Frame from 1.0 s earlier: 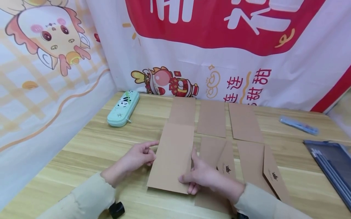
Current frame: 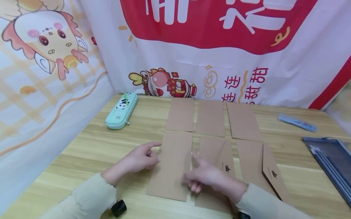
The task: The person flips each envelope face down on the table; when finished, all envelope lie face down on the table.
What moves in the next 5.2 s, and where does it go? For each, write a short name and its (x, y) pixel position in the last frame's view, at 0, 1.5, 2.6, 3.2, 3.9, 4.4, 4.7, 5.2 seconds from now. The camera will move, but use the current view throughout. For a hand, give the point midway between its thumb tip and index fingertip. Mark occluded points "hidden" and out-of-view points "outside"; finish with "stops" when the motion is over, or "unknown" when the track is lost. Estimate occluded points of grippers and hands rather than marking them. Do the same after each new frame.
brown paper envelope: (216, 170) (217, 172) (195, 163) (202, 164) (210, 165) (209, 164) (210, 163) (212, 161)
left hand: (159, 152) (198, 157) (180, 145) (201, 141) (211, 141) (208, 140) stops
right hand: (187, 162) (231, 161) (204, 156) (203, 156) (211, 148) (205, 150) (206, 151) (212, 151)

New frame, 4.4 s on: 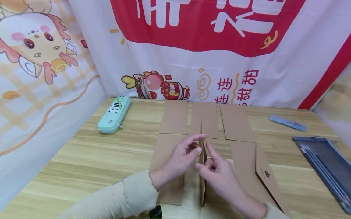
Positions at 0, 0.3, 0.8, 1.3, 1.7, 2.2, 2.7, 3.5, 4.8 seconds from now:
brown paper envelope: (202, 165) (203, 165) (205, 163) (212, 149) (213, 144) (209, 149) (208, 167) (206, 172) (208, 173)
left hand: (201, 142) (201, 144) (201, 145) (186, 144) (188, 146) (186, 148) (187, 160) (185, 164) (227, 147)
right hand: (198, 152) (199, 153) (205, 153) (222, 145) (229, 144) (224, 149) (221, 168) (217, 172) (275, 159)

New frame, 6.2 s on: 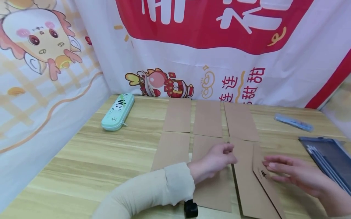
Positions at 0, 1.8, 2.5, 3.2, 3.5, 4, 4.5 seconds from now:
brown paper envelope: (253, 176) (250, 169) (250, 169) (251, 168) (255, 163) (257, 152) (260, 150)
left hand: (233, 153) (249, 140) (248, 140) (241, 140) (237, 142) (229, 141) (230, 143)
right hand: (264, 162) (246, 154) (245, 154) (250, 155) (257, 150) (270, 145) (278, 146)

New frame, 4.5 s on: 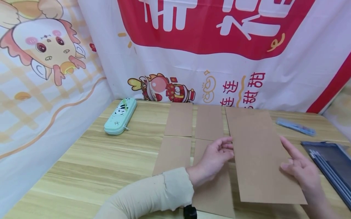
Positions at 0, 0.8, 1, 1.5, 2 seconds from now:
brown paper envelope: (260, 154) (261, 173) (261, 175) (260, 178) hidden
left hand: (231, 147) (234, 157) (234, 161) (237, 165) unknown
right hand: (278, 150) (274, 167) (273, 170) (272, 176) unknown

